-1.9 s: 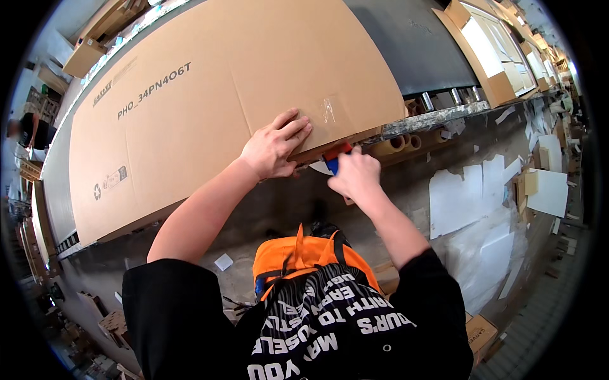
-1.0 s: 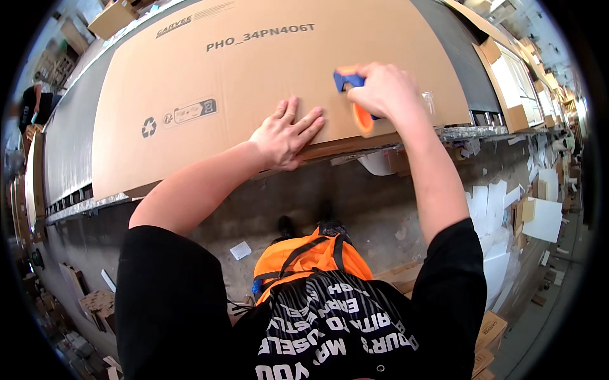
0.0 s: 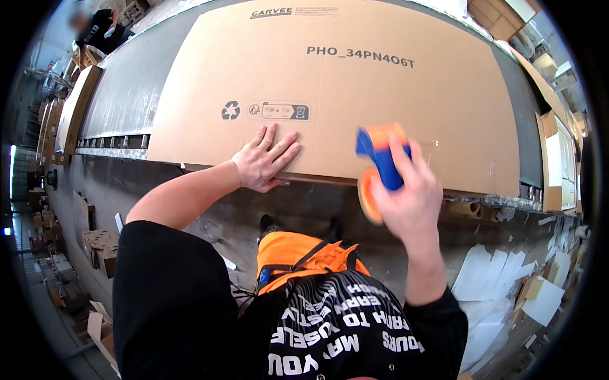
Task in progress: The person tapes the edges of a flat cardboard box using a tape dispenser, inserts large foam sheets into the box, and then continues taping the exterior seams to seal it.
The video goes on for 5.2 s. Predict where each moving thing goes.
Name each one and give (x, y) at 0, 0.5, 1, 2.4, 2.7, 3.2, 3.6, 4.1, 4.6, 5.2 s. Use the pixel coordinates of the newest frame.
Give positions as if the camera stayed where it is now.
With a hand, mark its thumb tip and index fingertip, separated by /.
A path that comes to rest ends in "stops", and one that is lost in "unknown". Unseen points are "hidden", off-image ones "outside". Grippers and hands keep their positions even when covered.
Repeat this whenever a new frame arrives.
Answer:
blue and orange tape dispenser: (381, 166) (333, 221) (303, 222) (220, 187) (202, 179) (194, 173) (188, 188) (209, 137) (209, 196) (204, 216)
left hand: (283, 182)/(296, 144) (294, 181)/(312, 149) (205, 173)/(207, 142) (208, 163)/(210, 144) (206, 167)/(199, 138) (200, 157)/(195, 143) (192, 155)/(196, 151) (202, 168)/(196, 142) (196, 163)/(190, 142) (183, 171)/(175, 153)
right hand: (380, 175)/(393, 136) (330, 225)/(346, 207) (299, 229)/(312, 207) (222, 191)/(233, 160) (203, 178)/(209, 157) (192, 173)/(201, 152) (188, 185)/(192, 173) (197, 143)/(227, 115) (202, 211)/(218, 197) (213, 237)/(197, 210)

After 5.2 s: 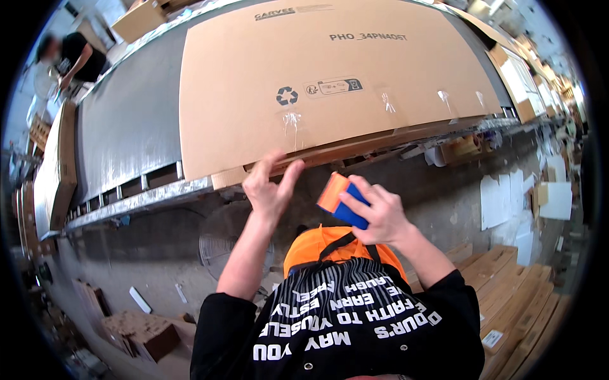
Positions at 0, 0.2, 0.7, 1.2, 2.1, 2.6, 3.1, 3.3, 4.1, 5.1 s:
blue and orange tape dispenser: (344, 201) (363, 200) (377, 196) (364, 193) (341, 150) (328, 151) (344, 150) (372, 140) (475, 124) (471, 166)
left hand: (296, 166)/(279, 149) (328, 181)/(343, 179) (347, 201)/(366, 193) (344, 193)/(353, 194) (229, 169)/(229, 173) (247, 174)/(240, 173) (251, 160)/(232, 144) (245, 166)/(219, 150) (453, 127)/(447, 100) (336, 154)/(291, 116)
right hand: (358, 222)/(342, 195) (382, 212)/(367, 198) (395, 201)/(378, 204) (382, 205)/(363, 207) (368, 156)/(337, 148) (355, 163)/(323, 149) (352, 168)/(339, 156) (386, 156)/(376, 148) (486, 132)/(478, 124) (481, 174)/(468, 160)

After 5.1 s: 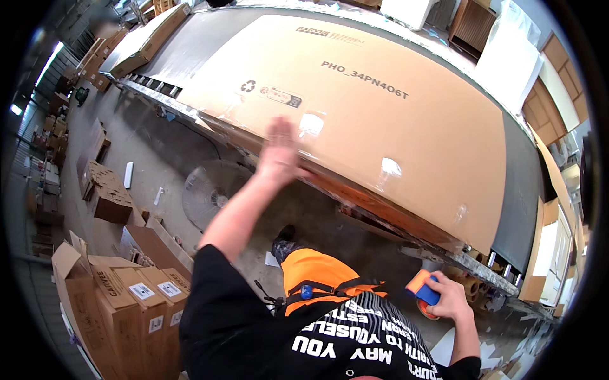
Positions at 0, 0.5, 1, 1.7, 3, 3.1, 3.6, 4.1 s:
large flat cardboard box: (352, 109) (334, 97) (344, 102) (369, 111) (344, 121) (342, 124) (324, 160) (314, 149)
blue and orange tape dispenser: (425, 292) (377, 207) (387, 206) (447, 171) (382, 130) stops
left hand: (314, 179)/(297, 124) (269, 162)/(295, 116) (276, 148)/(269, 115) (271, 85)/(268, 80) (337, 174)/(319, 178) (317, 177)/(300, 183) (261, 261)/(243, 236) (232, 261)/(227, 251)
right hand: (429, 307)/(429, 284) (381, 228)/(400, 190) (385, 218)/(417, 200) (444, 179)/(469, 177) (464, 132)/(475, 131) (465, 149)/(478, 149) (428, 256)/(446, 261) (418, 275)/(432, 266)

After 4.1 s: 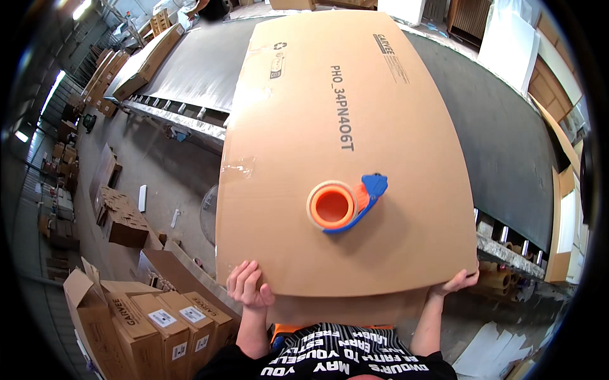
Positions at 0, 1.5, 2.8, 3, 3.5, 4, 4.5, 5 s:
large flat cardboard box: (343, 152) (323, 118) stops
blue and orange tape dispenser: (344, 203) (344, 203) (380, 251) (354, 260) (223, 229) (208, 269) (190, 224) (172, 216)
left hand: (265, 281)/(258, 270) (337, 246)/(350, 219) (324, 235)/(333, 215) (296, 229)/(311, 203) (202, 198)/(196, 169) (206, 193)/(201, 169) (195, 198)/(190, 168) (170, 188)/(169, 187)
right hand: (462, 274)/(474, 263) (378, 228)/(384, 236) (363, 267)/(371, 261) (346, 267)/(359, 259) (222, 238)/(235, 218) (212, 270)/(226, 264) (201, 238)/(207, 213) (185, 227)/(184, 207)

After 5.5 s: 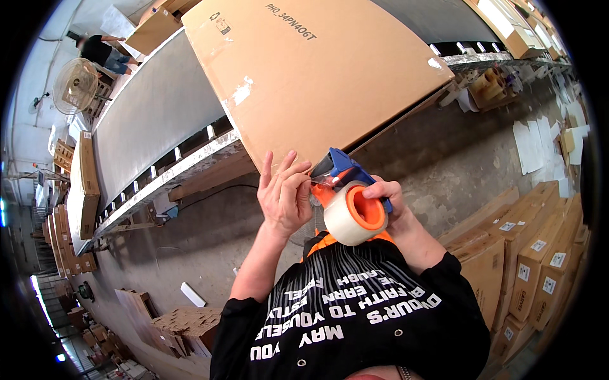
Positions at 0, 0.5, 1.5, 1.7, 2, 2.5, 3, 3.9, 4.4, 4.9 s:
large flat cardboard box: (304, 71) (304, 71) (304, 71) (288, 75) (296, 75) (281, 77) stops
blue and orange tape dispenser: (350, 197) (357, 191) (344, 80) (344, 80) (344, 80) (320, 83) (400, 41) (403, 162) (230, 139) (297, 205)
left hand: (306, 176)/(306, 175) (273, 173)/(272, 148) (290, 184)/(276, 156) (282, 187)/(273, 161) (360, 170)/(364, 142) (379, 121)/(377, 96) (369, 124)/(376, 97) (274, 196)/(251, 159) (274, 194)/(250, 162) (260, 195)/(279, 173)
right hand: (368, 189)/(336, 184) (377, 181)/(350, 182) (443, 146)/(439, 137) (413, 127)/(405, 126) (394, 113)/(394, 121) (324, 98)/(339, 84) (407, 56)/(396, 41) (401, 175)/(399, 156) (253, 158)/(255, 141) (285, 223)/(289, 209)

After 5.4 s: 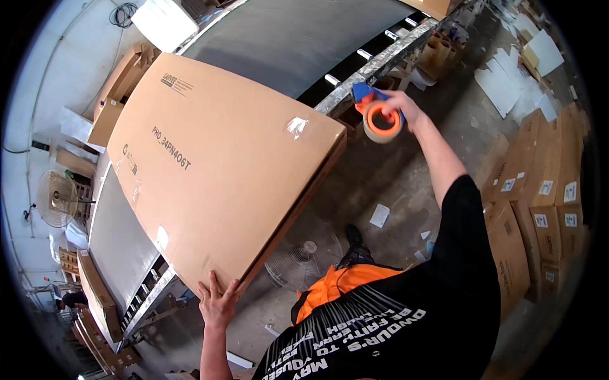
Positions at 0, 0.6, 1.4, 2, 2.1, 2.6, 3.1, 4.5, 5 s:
blue and orange tape dispenser: (378, 113) (301, 235) (212, 338) (195, 300) (212, 322) (207, 319) (249, 332) (312, 232) (310, 178)
left hand: (236, 295)/(236, 279) (329, 197)/(341, 181) (230, 303)/(231, 295) (213, 300)/(233, 297) (210, 299)/(224, 291) (213, 315)/(218, 298) (210, 304)/(220, 300) (304, 176)/(297, 179) (292, 175)/(280, 154)
right hand: (387, 119)/(367, 106) (308, 232)/(310, 199) (216, 340)/(220, 321) (201, 312)/(198, 297) (213, 323)/(210, 306) (209, 321)/(211, 307) (255, 333)/(248, 315) (319, 238)/(300, 233) (323, 175)/(299, 168)

